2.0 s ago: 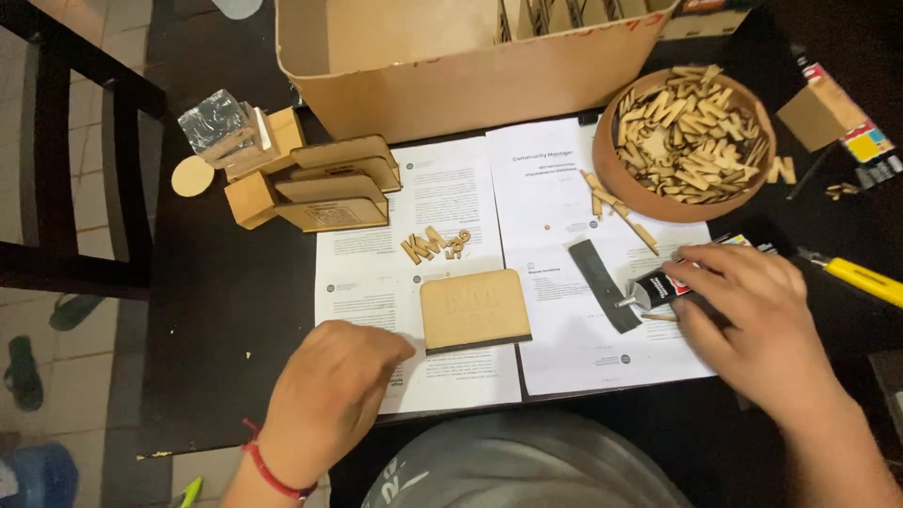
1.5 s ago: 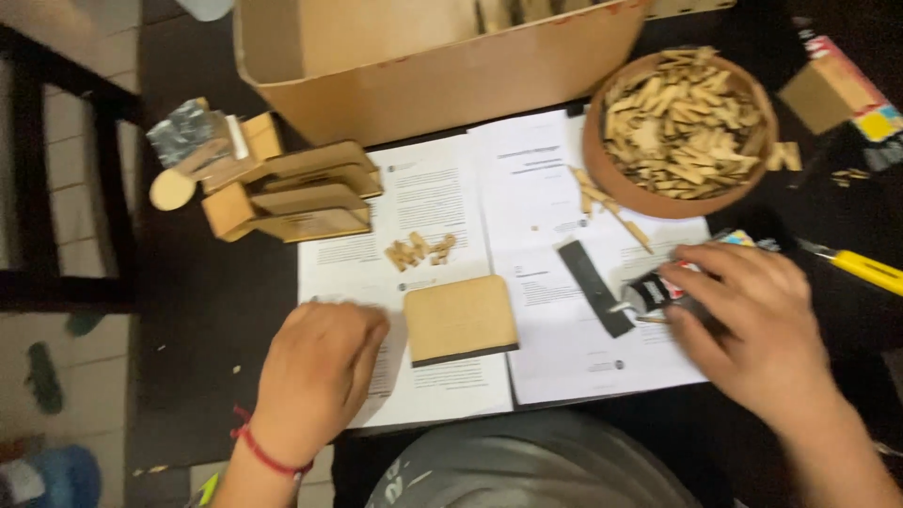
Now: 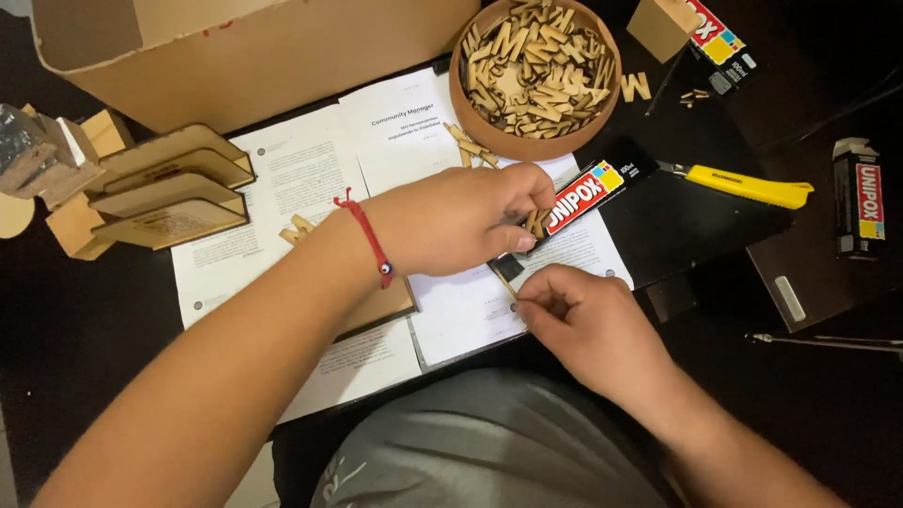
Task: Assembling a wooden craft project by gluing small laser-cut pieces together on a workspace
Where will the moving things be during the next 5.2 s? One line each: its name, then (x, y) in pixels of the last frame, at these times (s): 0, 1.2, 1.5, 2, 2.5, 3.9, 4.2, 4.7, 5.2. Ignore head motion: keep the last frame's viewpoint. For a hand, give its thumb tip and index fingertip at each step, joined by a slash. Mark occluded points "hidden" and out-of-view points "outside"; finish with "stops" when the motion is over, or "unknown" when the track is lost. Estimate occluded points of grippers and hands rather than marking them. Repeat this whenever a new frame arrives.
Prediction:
wooden letter K: (536, 222) (535, 214) (535, 214) (414, 243) (376, 324) (377, 396) (386, 396) stops
thin wooden applicator stick: (509, 289) (516, 284) (522, 278) (535, 279) (435, 373) (418, 399) (423, 400) (434, 391) (431, 385)
left hand: (528, 242)/(540, 210) (521, 231)/(539, 215) (522, 228)/(541, 212) (389, 248)/(422, 209) (352, 356)/(378, 318) (372, 437)/(357, 369) (379, 437)/(365, 374) (380, 438)/(369, 377) (381, 440)/(367, 384)
right hand: (528, 311)/(525, 302) (532, 296)/(524, 290) (540, 297)/(529, 291) (560, 303)/(551, 276) (467, 384)/(450, 363) (462, 400)/(438, 386) (469, 398)/(447, 385) (479, 390)/(456, 383) (477, 387)/(452, 377)

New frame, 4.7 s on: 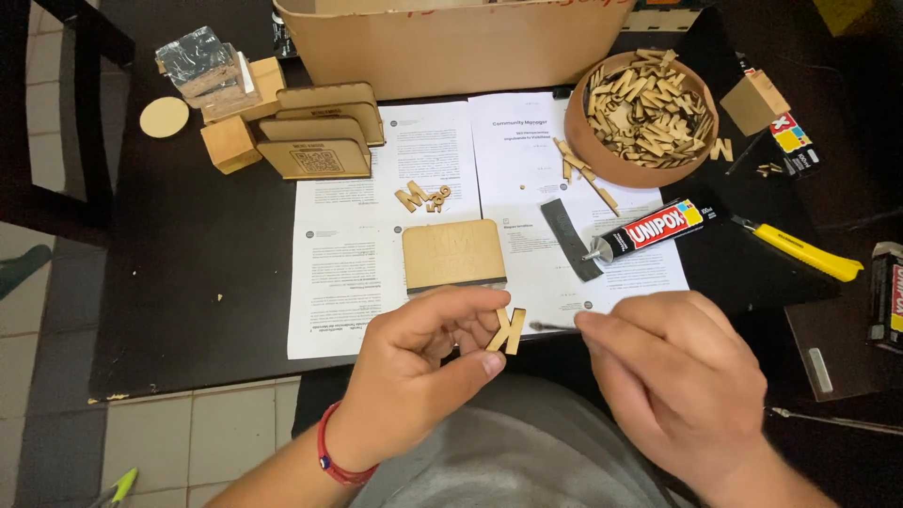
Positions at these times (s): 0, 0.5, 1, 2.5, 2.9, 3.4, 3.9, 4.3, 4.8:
wooden letter K: (508, 330) (509, 331) (511, 337) (507, 333) (507, 329) (510, 333) (511, 340) (513, 345) (512, 356)
thin wooden applicator stick: (557, 327) (556, 321) (549, 333) (540, 335) (526, 347) (531, 363) (537, 362) (528, 371) (540, 363)
left hand: (498, 359)/(505, 304) (498, 361)/(505, 307) (498, 365)/(508, 311) (501, 363)/(501, 309) (507, 362)/(496, 311) (507, 358)/(501, 319) (511, 367)/(497, 326) (515, 377)/(501, 331) (512, 388)/(505, 334)
right hand: (595, 336)/(582, 322) (594, 332)/(580, 317) (590, 330)/(577, 320) (577, 340)/(567, 323) (565, 363)/(545, 342) (573, 373)/(540, 353) (575, 373)/(552, 358) (579, 379)/(551, 366) (594, 361)/(566, 346)

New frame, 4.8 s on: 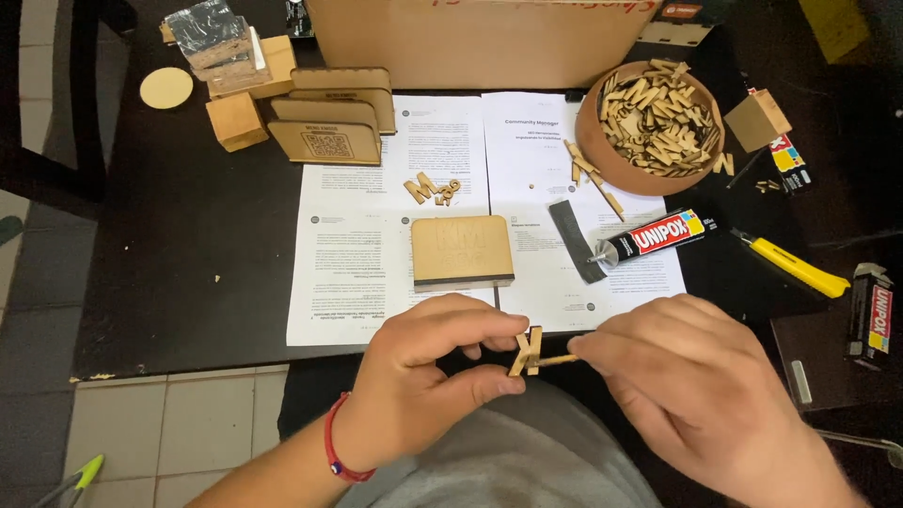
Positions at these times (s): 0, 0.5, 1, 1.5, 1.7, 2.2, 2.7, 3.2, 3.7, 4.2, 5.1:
wooden letter K: (526, 351) (525, 349) (525, 346) (520, 342) (519, 342) (517, 344) (517, 347) (518, 354) (518, 363) (523, 377) (511, 340)
thin wooden applicator stick: (555, 360) (549, 343) (557, 326) (564, 317) (546, 344) (549, 330) (557, 317) (557, 332) (541, 361) (534, 375) (552, 352)
left hand: (523, 383)/(521, 329) (509, 373)/(500, 343) (504, 364)/(495, 353) (501, 362)/(492, 349) (498, 363)/(490, 352) (498, 363)/(489, 355) (495, 362)/(486, 355) (493, 367)/(485, 353) (496, 372)/(486, 361) (499, 382)/(490, 368) (492, 356)/(482, 350)
right hand: (608, 360)/(581, 344) (601, 344)/(575, 329) (602, 335)/(583, 321) (604, 338)/(585, 322) (593, 356)/(570, 340) (592, 347)/(576, 327) (601, 338)/(582, 319) (584, 324)/(571, 312) (561, 340)/(539, 338) (558, 353)/(531, 352) (583, 352)/(563, 342)

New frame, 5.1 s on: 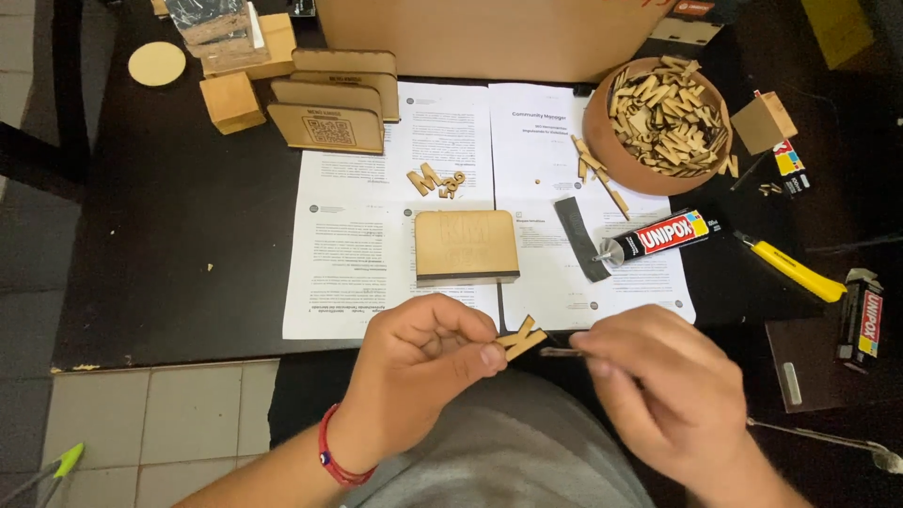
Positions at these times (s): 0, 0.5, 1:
wooden letter K: (521, 339) (514, 329) (509, 324)
thin wooden applicator stick: (564, 353) (554, 328) (554, 328)
right hand: (596, 354)/(576, 342) (587, 343)/(569, 325) (587, 343)/(570, 326)

